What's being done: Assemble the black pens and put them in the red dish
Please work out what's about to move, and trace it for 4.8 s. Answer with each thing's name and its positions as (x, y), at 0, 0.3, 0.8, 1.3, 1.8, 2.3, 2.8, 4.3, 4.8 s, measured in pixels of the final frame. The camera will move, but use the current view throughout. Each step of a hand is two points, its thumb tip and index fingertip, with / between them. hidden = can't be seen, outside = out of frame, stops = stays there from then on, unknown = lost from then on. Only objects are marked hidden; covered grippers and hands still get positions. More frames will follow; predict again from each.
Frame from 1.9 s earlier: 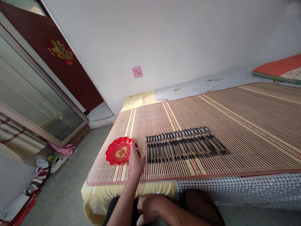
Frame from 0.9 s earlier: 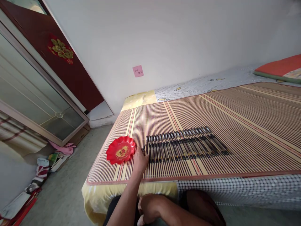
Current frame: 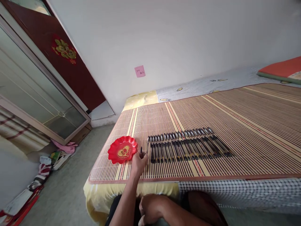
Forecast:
black pen barrel: (141, 153) (134, 155) (134, 155) (145, 135) (147, 136) (143, 150) (145, 150) (145, 160) (145, 161)
pen refill with black grip and silver tip: (146, 149) (146, 149) (146, 149) (169, 134) (170, 133) (169, 130) (169, 133) (156, 149) (157, 150)
left hand: (147, 154)/(146, 158) (143, 154)/(141, 159) (144, 154)/(141, 157) (147, 139)/(148, 139) (150, 139)/(149, 138) (143, 147)/(149, 148) (145, 149)/(148, 150) (147, 152)/(150, 155) (146, 151)/(150, 154)
right hand: outside/(146, 225) (147, 178)/(149, 184) (140, 140)/(142, 143) (170, 127)/(171, 129) (172, 126)/(173, 128) (175, 121)/(175, 122) (171, 121)/(171, 123) (153, 135)/(149, 136) (150, 140)/(144, 140)

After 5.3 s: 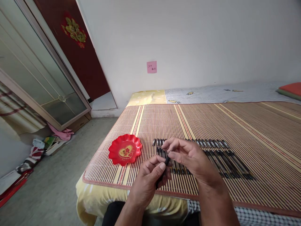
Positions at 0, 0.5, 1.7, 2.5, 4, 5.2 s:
black pen barrel: (161, 174) (161, 174) (162, 175) (162, 174) (130, 161) (133, 163)
pen refill with black grip and silver tip: (167, 159) (168, 158) (168, 158) (167, 157) (130, 141) (137, 145)
left hand: (165, 162)/(167, 166) (166, 162)/(167, 165) (168, 162)/(167, 165) (166, 161)/(166, 164) (131, 147)/(131, 149) (139, 151)/(136, 150)
right hand: (169, 151)/(169, 155) (169, 151)/(168, 154) (169, 153)/(169, 157) (168, 150)/(164, 152) (154, 149)/(152, 144) (150, 158)/(147, 158)

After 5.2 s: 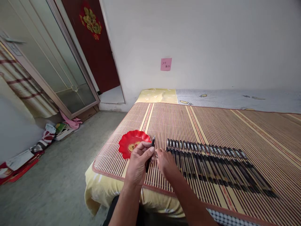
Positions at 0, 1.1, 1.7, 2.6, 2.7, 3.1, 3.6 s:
black pen barrel: (149, 159) (167, 155) (168, 156) (167, 167) (166, 169) (131, 143) (133, 147)
clear and black pen cap: hidden (176, 141) (175, 144) (176, 148) (175, 148) (133, 130) (136, 137)
left hand: (156, 148)/(151, 147) (172, 157)/(170, 154) (172, 156)/(169, 156) (176, 157)/(171, 158) (172, 157)/(167, 158) (135, 136)/(131, 138) (133, 141)/(134, 140)
right hand: (160, 157)/(156, 156) (175, 144)/(174, 143) (173, 147)/(172, 146) (174, 145)/(169, 144) (182, 140)/(175, 139) (205, 136)/(198, 136) (199, 138)/(193, 137)

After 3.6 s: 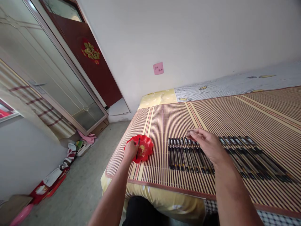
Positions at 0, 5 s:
left hand: (137, 145)/(137, 145) (161, 160)/(158, 159)

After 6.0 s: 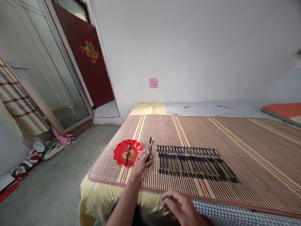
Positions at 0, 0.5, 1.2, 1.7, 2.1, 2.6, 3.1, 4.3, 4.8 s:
black pen barrel: (149, 147) (155, 142) (155, 140) (158, 145) (160, 146) (159, 146) (156, 149) (159, 154) (161, 155)
pen refill with black grip and silver tip: (151, 148) (158, 143) (158, 141) (181, 131) (178, 132) (177, 132) (173, 136) (166, 142) (167, 142)
left hand: (151, 151)/(150, 152) (156, 147)/(154, 150) (156, 146)/(154, 148) (157, 149)/(159, 148) (157, 150)/(158, 148) (157, 151)/(158, 148) (159, 151)/(160, 149) (161, 149)/(165, 153) (162, 150)/(166, 154)

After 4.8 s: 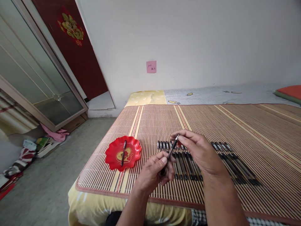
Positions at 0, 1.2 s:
left hand: (167, 156)/(173, 161) (172, 164)/(171, 164)
right hand: (177, 136)/(171, 135) (176, 140)/(173, 142)

